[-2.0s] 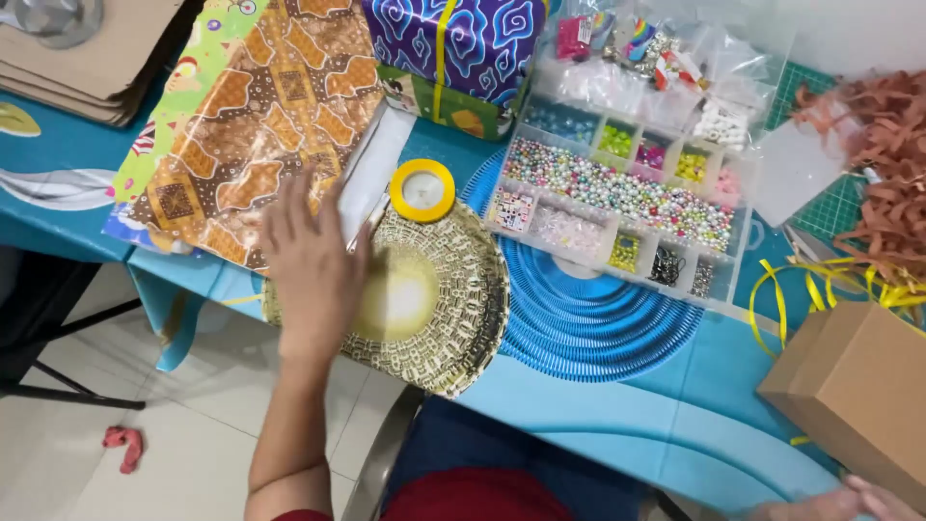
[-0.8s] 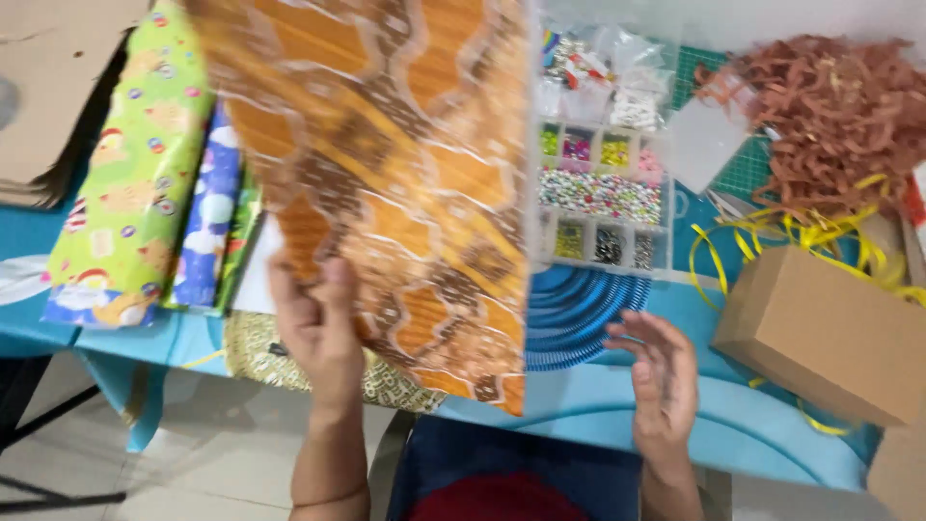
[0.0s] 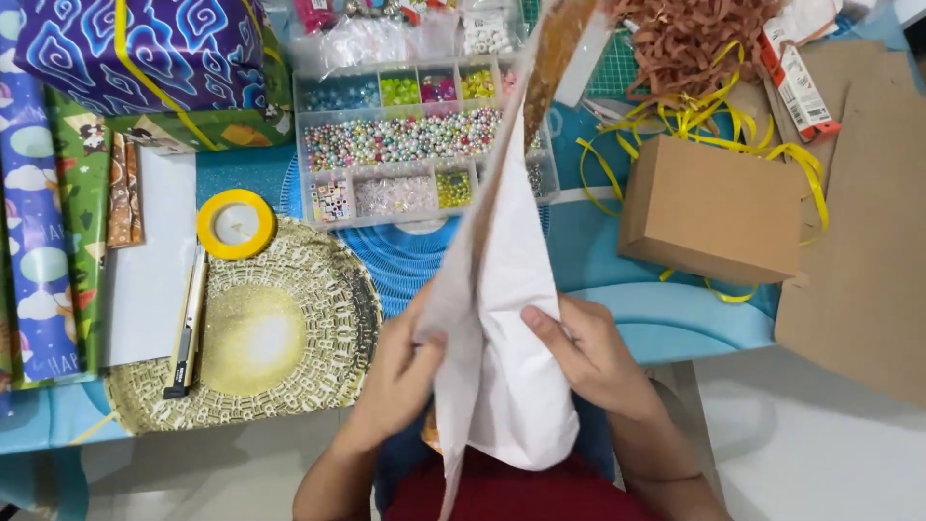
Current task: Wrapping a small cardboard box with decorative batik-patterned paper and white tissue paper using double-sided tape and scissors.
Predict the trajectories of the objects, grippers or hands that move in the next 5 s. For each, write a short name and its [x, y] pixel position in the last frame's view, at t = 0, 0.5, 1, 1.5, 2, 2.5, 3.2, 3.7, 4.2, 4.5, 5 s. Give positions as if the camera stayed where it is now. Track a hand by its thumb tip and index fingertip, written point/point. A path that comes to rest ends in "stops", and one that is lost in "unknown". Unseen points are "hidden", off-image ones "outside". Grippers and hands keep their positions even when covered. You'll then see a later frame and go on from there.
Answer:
orange-brown batik wrapping paper: [503, 260] [461, 260] [454, 244] [451, 223] [449, 239] [453, 257] [468, 262] [474, 260] [476, 276] [469, 302] [465, 372]
small brown cardboard box: [712, 210] [712, 210] [712, 210] [712, 210] [712, 210] [712, 210] [712, 210] [712, 210] [706, 195] [652, 192] [485, 304]
left hand: [439, 332]/[456, 268] [317, 335]/[326, 299] [308, 361]/[335, 318] [431, 412]/[414, 315] [401, 376]/[405, 294] [328, 406]/[375, 317] [380, 399]/[404, 376] [375, 382]/[380, 358] [391, 410]/[413, 379] [386, 434]/[418, 400] [362, 448]/[396, 419]
right hand: [527, 312]/[538, 344] [601, 285]/[611, 279] [777, 266]/[812, 249] [662, 307]/[682, 254] [597, 338]/[571, 299] [617, 352]/[569, 344] [606, 350]/[575, 350] [870, 191]/[840, 190] [798, 182]/[788, 168] [788, 203]/[780, 153] [540, 291]/[552, 245]

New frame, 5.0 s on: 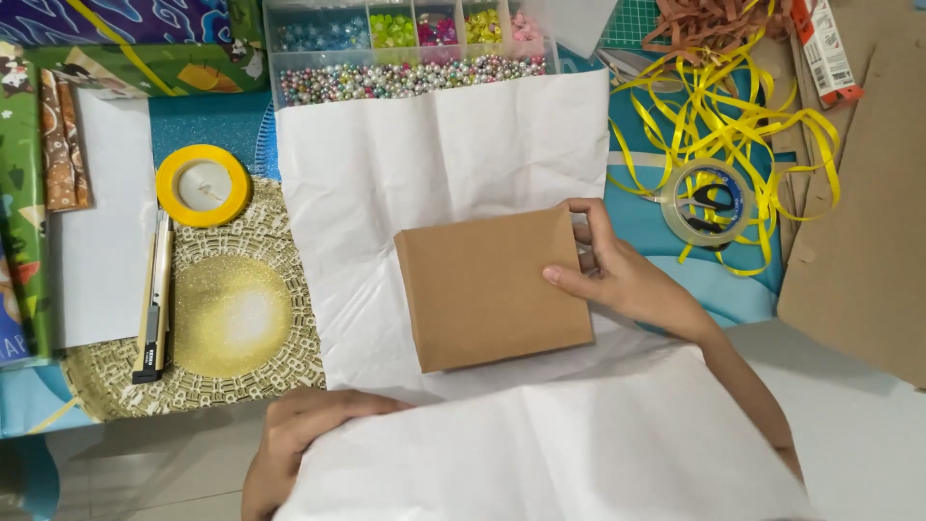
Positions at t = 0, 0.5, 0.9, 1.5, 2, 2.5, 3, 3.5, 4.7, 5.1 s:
orange-brown batik wrapping paper: [485, 379] [462, 266] [453, 264] [453, 262] [449, 258] [458, 261] [459, 262] [460, 261] [454, 263] [447, 261]
left hand: [358, 449]/[394, 412] [327, 336]/[333, 354] [287, 342]/[277, 399] [543, 431]/[514, 307] [542, 391]/[491, 247] [529, 399]/[508, 291] [550, 417]/[505, 280] [504, 418]/[454, 244] [446, 419]/[426, 250] [309, 268]/[332, 236]
right hand: [547, 270]/[559, 218] [695, 269]/[666, 237] [649, 254]/[657, 302] [620, 251]/[638, 296] [607, 231]/[616, 215] [466, 233]/[491, 222] [461, 235]/[478, 241] [463, 237]/[498, 236] [471, 406]/[448, 246] [471, 407]/[446, 246]

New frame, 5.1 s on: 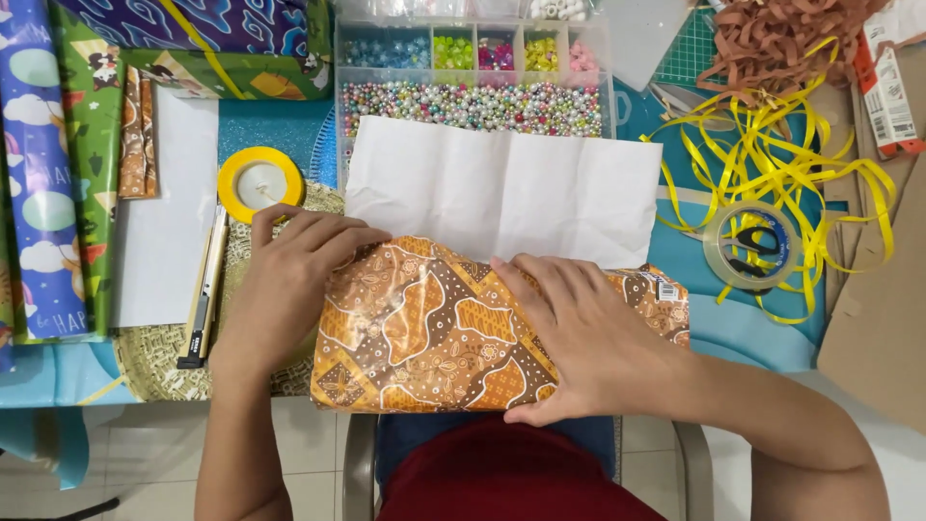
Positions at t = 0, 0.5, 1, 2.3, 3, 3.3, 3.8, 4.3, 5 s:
orange-brown batik wrapping paper: [495, 278] [499, 280] [509, 280] [515, 294] [507, 315] [506, 315] [507, 314] [518, 290] [515, 274]
left hand: [361, 272]/[386, 242] [350, 293]/[353, 291] [586, 436]/[545, 264] [545, 416]/[551, 279] [544, 378]/[536, 318] [539, 398]/[566, 354] [547, 397]/[556, 372] [536, 377]/[560, 369] [533, 376]/[569, 350]
right hand: [503, 425]/[496, 264] [511, 423]/[498, 262] [540, 420]/[521, 275] [523, 196]/[546, 183] [553, 287]/[554, 290] [559, 308]/[542, 306] [537, 274]/[535, 263] [455, 230]/[499, 159] [475, 141]/[521, 116]

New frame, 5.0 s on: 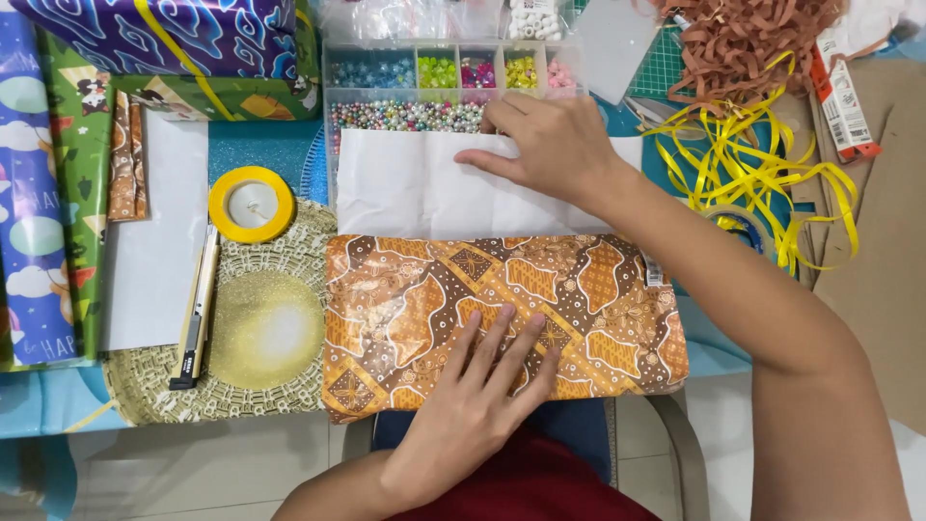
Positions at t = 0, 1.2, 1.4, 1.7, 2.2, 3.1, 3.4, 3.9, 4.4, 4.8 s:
orange-brown batik wrapping paper: [499, 282] [500, 322] [499, 325] [500, 327] [503, 326] [507, 328] [507, 329] [504, 330] [503, 319] [508, 321]
left hand: [521, 381]/[554, 354] [557, 413]/[519, 302] [556, 402]/[505, 296] [551, 393]/[507, 317] [528, 377]/[522, 357] [547, 395]/[512, 313] [545, 398]/[511, 312] [546, 397]/[509, 311] [516, 370]/[515, 325] [315, 309]/[351, 283]
right hand: [456, 157]/[498, 132] [551, 280]/[537, 275] [562, 282]/[531, 275] [564, 316]/[539, 298] [544, 340]/[523, 308] [665, 262]/[653, 262] [646, 274]/[656, 264] [660, 270]/[672, 279] [630, 325]/[623, 315] [521, 404]/[513, 318]

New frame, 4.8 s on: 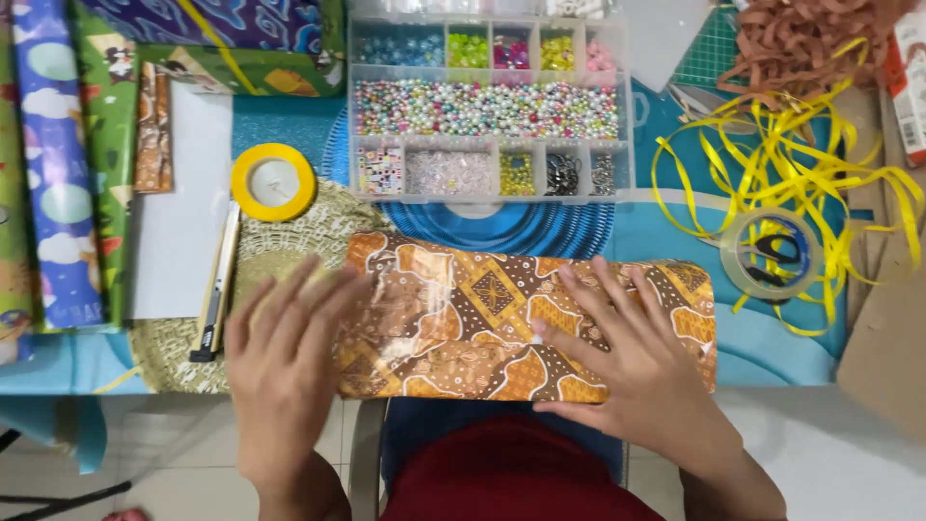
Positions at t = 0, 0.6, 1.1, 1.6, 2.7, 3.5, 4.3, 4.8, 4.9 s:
orange-brown batik wrapping paper: [524, 326] [526, 323] [525, 308] [513, 283] [520, 294] [525, 274] stops
clear tape roll with blue core: [771, 253] [771, 253] [771, 253] [771, 253] [634, 329] [577, 369] stops
left hand: [326, 301]/[363, 276] [316, 252]/[340, 248] [520, 372]/[523, 311] [526, 356]/[522, 292] [580, 396]/[545, 281] [587, 427]/[564, 336] [581, 454]/[555, 289] stops
right hand: [531, 409]/[529, 323] [536, 408]/[527, 330] [547, 372]/[537, 309] [541, 338]/[548, 296] [630, 409]/[655, 384] [590, 426]/[593, 417] [568, 461]/[585, 378] [572, 453]/[573, 375] [574, 456]/[572, 376]

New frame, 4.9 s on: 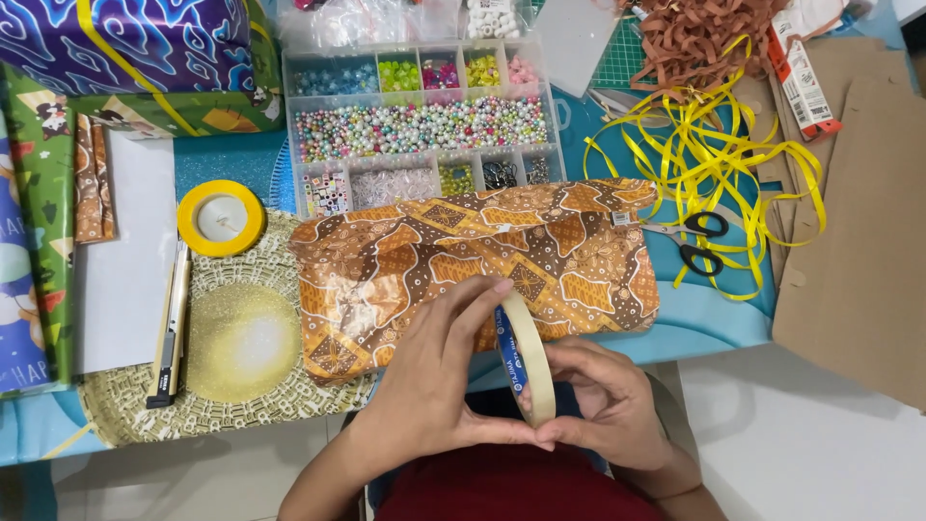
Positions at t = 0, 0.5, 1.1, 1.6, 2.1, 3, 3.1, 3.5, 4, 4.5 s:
clear tape roll with blue core: [525, 359] [526, 361] [524, 360] [518, 376] [509, 373] [526, 366] [524, 369] [521, 372] [520, 375] [508, 385]
left hand: [542, 441]/[503, 285] [552, 449]/[518, 298] [547, 443]/[541, 367] [540, 453]/[510, 330] [532, 441]/[508, 331] [489, 354]/[477, 335] [472, 353]/[482, 340] [487, 348]/[527, 379] [465, 350]/[476, 333] [476, 406]/[480, 409]
right hand: [536, 436]/[527, 362] [537, 433]/[538, 354] [537, 432]/[543, 352] [536, 464]/[539, 394] [526, 438]/[548, 393] [550, 404]/[589, 382] [548, 399]/[581, 383] [557, 422]/[581, 408] [552, 415]/[572, 421] [555, 395]/[577, 367]

